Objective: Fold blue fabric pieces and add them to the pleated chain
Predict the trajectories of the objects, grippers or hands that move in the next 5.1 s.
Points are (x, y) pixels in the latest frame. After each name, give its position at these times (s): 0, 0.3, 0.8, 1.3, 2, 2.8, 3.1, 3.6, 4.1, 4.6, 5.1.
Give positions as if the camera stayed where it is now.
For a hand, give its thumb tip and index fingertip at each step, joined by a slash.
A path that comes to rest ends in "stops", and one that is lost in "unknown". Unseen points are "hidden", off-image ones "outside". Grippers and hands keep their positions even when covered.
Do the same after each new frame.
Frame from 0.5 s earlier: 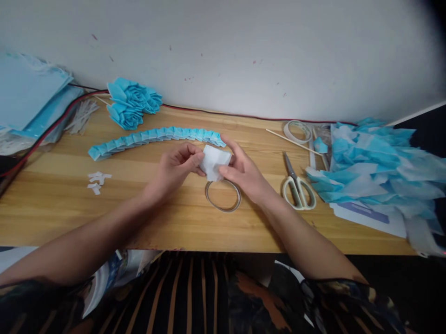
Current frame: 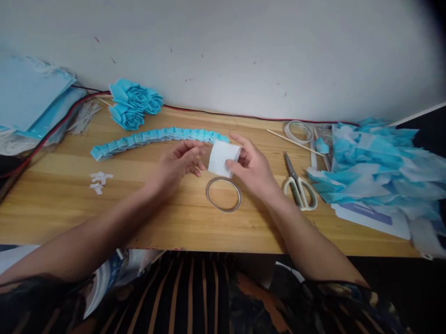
white and blue fabric square: (224, 159) (233, 160) (234, 162) (234, 162) (232, 163) (235, 162) (234, 164) (236, 164) (238, 165) stops
thin roll of white tape: (224, 194) (224, 194) (224, 194) (224, 194) (224, 194) (224, 194) (224, 194) (224, 194) (224, 194) (224, 194) (229, 186)
left hand: (204, 151)/(202, 151) (204, 159)/(201, 148) (204, 155)/(203, 156) (213, 161)/(218, 162) (221, 162)/(226, 167) (222, 163)/(224, 167) (223, 165)/(224, 166) (223, 165)/(224, 166) (226, 164)/(225, 167) (221, 162)/(228, 160) (226, 157)/(226, 166)
right hand: (227, 162)/(226, 135) (238, 161)/(234, 139) (253, 149)/(248, 143) (252, 154)/(242, 154) (246, 158)/(230, 161) (254, 156)/(241, 160) (239, 163)/(231, 159) (236, 168)/(230, 164) (236, 166)/(230, 164) (234, 173)/(230, 176) (234, 170)/(230, 171)

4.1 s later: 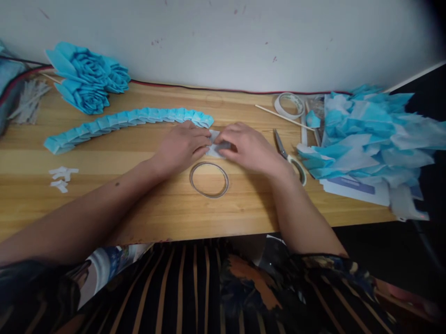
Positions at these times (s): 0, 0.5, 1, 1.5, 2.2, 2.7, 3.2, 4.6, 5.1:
thin roll of white tape: (209, 179) (209, 179) (213, 171) (228, 137) (219, 148) (211, 149) (212, 148) (214, 118) (214, 124)
left hand: (210, 146)/(210, 150) (205, 145)/(213, 142) (208, 138)/(210, 149) (210, 149)/(213, 158) (209, 149)/(208, 160) (203, 148)/(203, 162) (198, 148)/(199, 164) (177, 93)/(192, 103) (203, 126)/(211, 141)
right hand: (222, 148)/(215, 147) (219, 155)/(215, 159) (218, 152)/(214, 154) (229, 132)/(226, 125) (218, 144)/(210, 148) (226, 137)/(219, 137) (231, 135)/(222, 136) (214, 146)/(211, 151) (261, 107)/(241, 103)

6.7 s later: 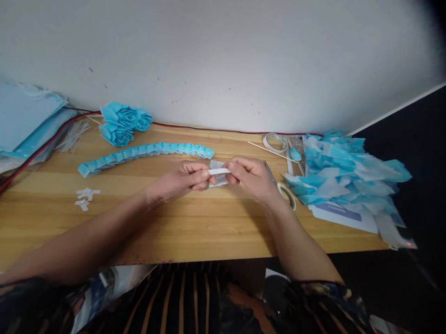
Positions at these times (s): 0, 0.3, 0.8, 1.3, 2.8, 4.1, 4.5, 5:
thin roll of white tape: (219, 176) (221, 179) (217, 172) (211, 166) (212, 165) (214, 168) (213, 171) (216, 172)
white-handled scissors: (283, 192) (283, 192) (273, 189) (248, 219) (227, 202) (236, 225) (242, 226) (237, 223)
left hand: (213, 171)/(212, 186) (212, 170)/(212, 185) (205, 162)/(207, 175) (199, 151)/(206, 168) (190, 143)/(196, 176) (206, 163)/(209, 170) (207, 163)/(207, 175) (208, 164)/(211, 178)
right hand: (224, 162)/(230, 182) (273, 153)/(264, 149) (273, 194)/(274, 182) (268, 234)/(225, 197) (243, 188)/(202, 186) (246, 233)/(215, 211) (252, 225)/(221, 214) (246, 223)/(216, 214)

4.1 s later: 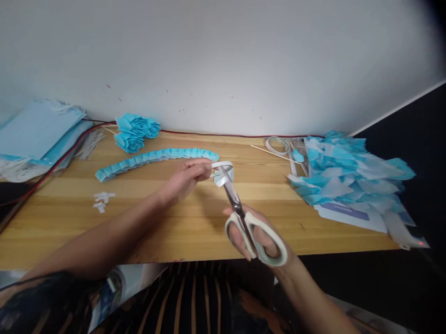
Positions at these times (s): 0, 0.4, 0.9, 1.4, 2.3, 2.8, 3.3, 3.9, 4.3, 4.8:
white-handled scissors: (244, 221) (249, 222) (243, 219) (238, 211) (240, 211) (241, 214) (247, 220) (239, 210) (238, 211) (241, 214)
left hand: (213, 165)/(215, 171) (214, 166)/(213, 176) (216, 166)/(218, 179) (214, 166)/(216, 179) (214, 164)/(206, 179) (218, 168)/(216, 181) unknown
right hand: (253, 228)/(223, 209) (259, 222)/(228, 212) (252, 219)/(224, 212) (247, 211)/(218, 203) (250, 205)/(223, 207) (251, 210)/(220, 208) (257, 221)/(225, 214) (245, 209)/(222, 206) (239, 208)/(218, 203) (239, 212)/(221, 204)

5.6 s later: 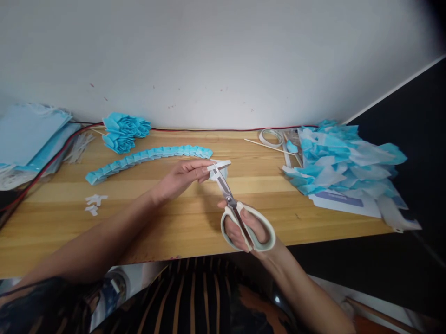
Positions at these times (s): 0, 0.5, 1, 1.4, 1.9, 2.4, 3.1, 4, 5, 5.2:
thin roll of white tape: (218, 166) (217, 165) (212, 170) (199, 202) (208, 201) (222, 181) (255, 155) (255, 160) stops
white-handled scissors: (237, 212) (236, 211) (229, 218) (232, 225) (251, 229) (248, 232) (306, 217) (281, 205) (288, 204) (288, 204)
left hand: (211, 168)/(220, 170) (211, 167)/(218, 172) (211, 174)/(216, 174) (208, 159)/(213, 189) (218, 177)/(231, 175) (230, 175)/(236, 168) (253, 164)/(258, 167) (208, 168)/(212, 169) (201, 162)/(203, 155) (198, 161)/(202, 156)
right hand: (239, 207)/(217, 207) (236, 209)/(217, 207) (228, 220)/(208, 212) (227, 230)/(210, 220) (252, 229)/(228, 223) (245, 239)/(224, 226) (306, 212)/(287, 207) (281, 193)/(291, 190) (223, 159)/(221, 161) (224, 154)/(218, 155)

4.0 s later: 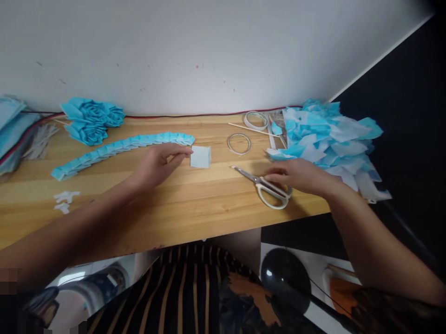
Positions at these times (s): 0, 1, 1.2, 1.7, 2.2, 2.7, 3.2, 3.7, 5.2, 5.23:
white and blue fabric square: (201, 157) (201, 157) (201, 157) (198, 157) (196, 155) (173, 151) (173, 153) (174, 150) (177, 149) (177, 149)
left hand: (187, 154)/(192, 155) (178, 147)/(182, 140) (176, 146)/(181, 142) (170, 145)/(178, 142) (186, 155)/(191, 142) (177, 148)/(176, 145) (181, 150)/(178, 149) (180, 147)/(179, 150) (184, 158)/(181, 150) (183, 158)/(180, 150)
right hand: (263, 174)/(273, 170) (204, 144)/(203, 146) (205, 139)/(200, 141) (199, 146)/(196, 149) (200, 138)/(202, 141) (199, 137)/(192, 128) (192, 157)/(184, 158) (189, 154)/(189, 156) (186, 152)/(185, 143) (186, 153)/(186, 145)

